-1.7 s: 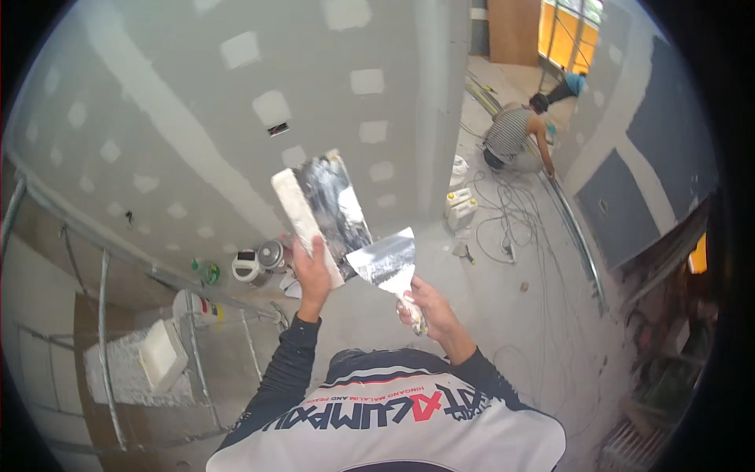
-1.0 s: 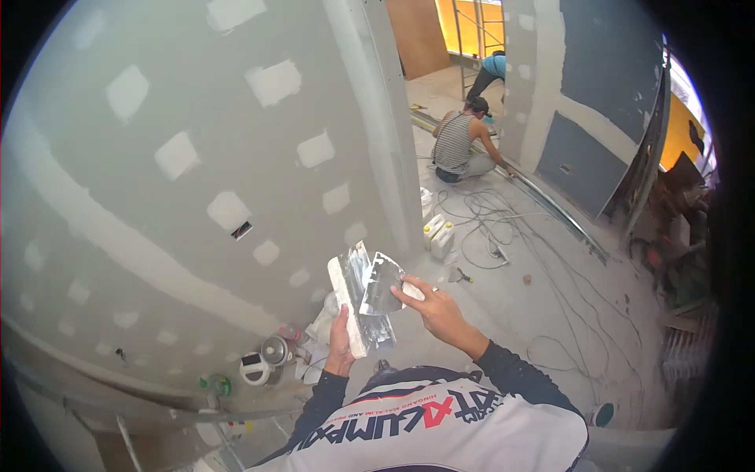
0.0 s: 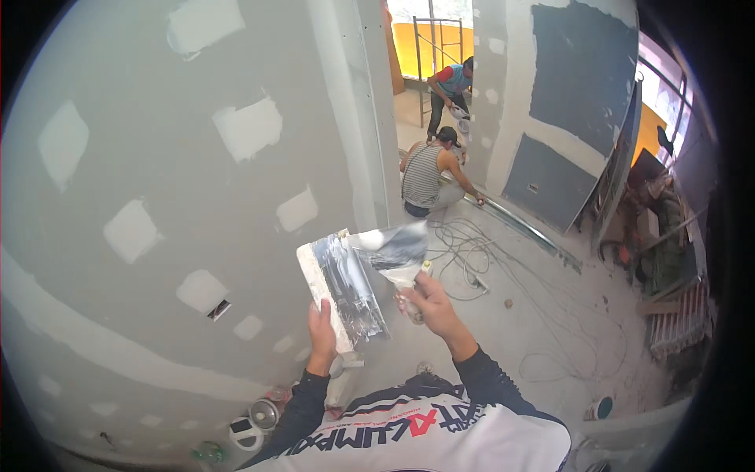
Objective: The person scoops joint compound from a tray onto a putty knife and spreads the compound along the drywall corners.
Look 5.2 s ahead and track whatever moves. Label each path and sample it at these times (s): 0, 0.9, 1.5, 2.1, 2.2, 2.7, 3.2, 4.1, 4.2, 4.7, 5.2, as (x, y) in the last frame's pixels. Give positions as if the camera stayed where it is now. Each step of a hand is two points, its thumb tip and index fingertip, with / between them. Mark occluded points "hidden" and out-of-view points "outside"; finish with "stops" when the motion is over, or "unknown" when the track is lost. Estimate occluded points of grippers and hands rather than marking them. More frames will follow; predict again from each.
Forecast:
rectangular steel trowel with white handle: (343, 291) (343, 227) (363, 216) (304, 228) (304, 252) (320, 292) (322, 292) (326, 291) (329, 290) (354, 280) (342, 243)
wide metal putty knife: (398, 257) (401, 277) (366, 247) (380, 224) (381, 207) (383, 83) (386, 135) (383, 146) (384, 164) (342, 263) (410, 239)
left hand: (323, 300)/(326, 291) (331, 233)/(329, 228) (346, 226)/(347, 213) (292, 241)/(290, 236) (291, 263)/(289, 258) (308, 298)/(309, 296) (311, 297)/(312, 297) (315, 295)/(316, 293) (315, 293)/(318, 292) (340, 272)/(354, 272) (324, 245)/(336, 243)
right hand: (403, 296)/(391, 274) (423, 283)/(411, 281) (375, 261)/(365, 257) (388, 250)/(382, 236) (381, 234)/(381, 213) (371, 108)/(368, 81) (378, 159)/(377, 132) (376, 173)/(372, 145) (377, 189)/(373, 162) (362, 283)/(352, 259) (408, 270)/(411, 245)

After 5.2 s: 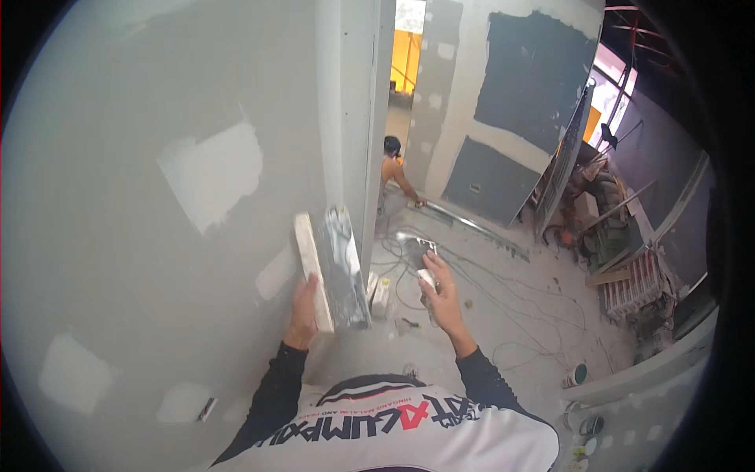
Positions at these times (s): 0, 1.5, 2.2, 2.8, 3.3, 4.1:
rectangular steel trowel with white handle: (334, 270) (333, 314) (329, 322) (331, 320) (341, 322) (334, 282)
wide metal putty knife: (419, 255) (389, 15) outside (378, 131) (368, 212) (428, 284)
left hand: (313, 276)/(324, 271) (323, 328)/(320, 324) (318, 332)/(316, 328) (320, 329)/(319, 325) (326, 320)/(333, 319) (317, 289)/(319, 283)
right hand: (422, 289)/(422, 261) (386, 47)/(379, 15) (389, 18)/outside (372, 164)/(366, 130) (374, 244)/(366, 214) (429, 308)/(427, 286)

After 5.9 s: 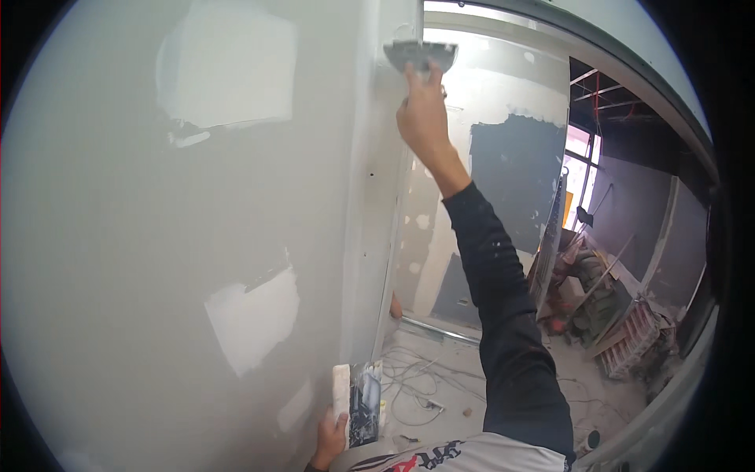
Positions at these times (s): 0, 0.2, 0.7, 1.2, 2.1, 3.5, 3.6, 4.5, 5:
rectangular steel trowel with white handle: (359, 404) (361, 406) (364, 408) (359, 415) (344, 429) (342, 364) (345, 377) (357, 359) (367, 363)
wide metal putty knife: (421, 60) (419, 80) (413, 126) (406, 171) (378, 299) (394, 370) (397, 359) (390, 404) (385, 382)
left hand: (345, 412)/(343, 407) (347, 415)/(345, 411) (349, 416)/(346, 411) (346, 420)/(344, 419) (333, 430)/(331, 428) (337, 383)/(324, 374) (342, 392)/(329, 381) (345, 376)/(338, 368) (355, 383)/(351, 369)
right hand: (413, 100)/(413, 65) (419, 22)/outside (394, 78)/(395, 57) (389, 210)/(391, 177) (364, 325)/(367, 298) (411, 387)/(398, 377) (414, 377)/(401, 367) (415, 407)/(401, 402) (407, 396)/(391, 389)

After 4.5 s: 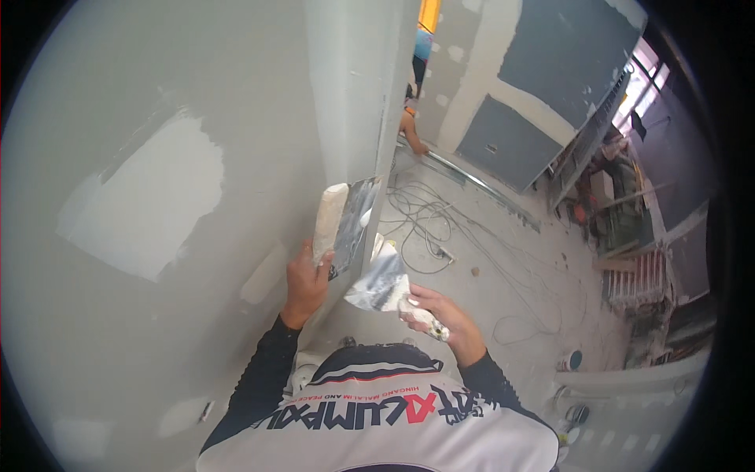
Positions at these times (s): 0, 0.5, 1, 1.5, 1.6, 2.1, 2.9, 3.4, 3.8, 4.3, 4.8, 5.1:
rectangular steel trowel with white handle: (346, 228) (358, 235) (316, 281) (317, 292) (318, 293) (318, 299) (316, 300) (315, 306) (345, 304) (366, 392) outside outside
wide metal putty knife: (383, 287) (378, 264) (400, 134) (393, 86) (389, 108) (380, 185) (387, 128) (370, 216) (367, 295) (419, 307) (360, 433) outside
left hand: (328, 252)/(322, 240) (340, 261)/(336, 244) (298, 309)/(290, 300) (303, 314)/(298, 307) (304, 314)/(299, 307) (305, 318)/(299, 308) (303, 319)/(295, 309) (305, 320)/(299, 312) (330, 312)/(341, 303) (360, 405)/(370, 391) outside outside
right hand: (412, 297)/(397, 285) (403, 287)/(385, 273) (378, 191)/(376, 146) (368, 131)/(369, 85) (366, 152)/(366, 107) (367, 212)/(367, 178) (367, 167)/(369, 126) (363, 243)/(359, 214) (401, 318)/(380, 289) (437, 322)/(422, 307) (389, 423)/(359, 426) outside

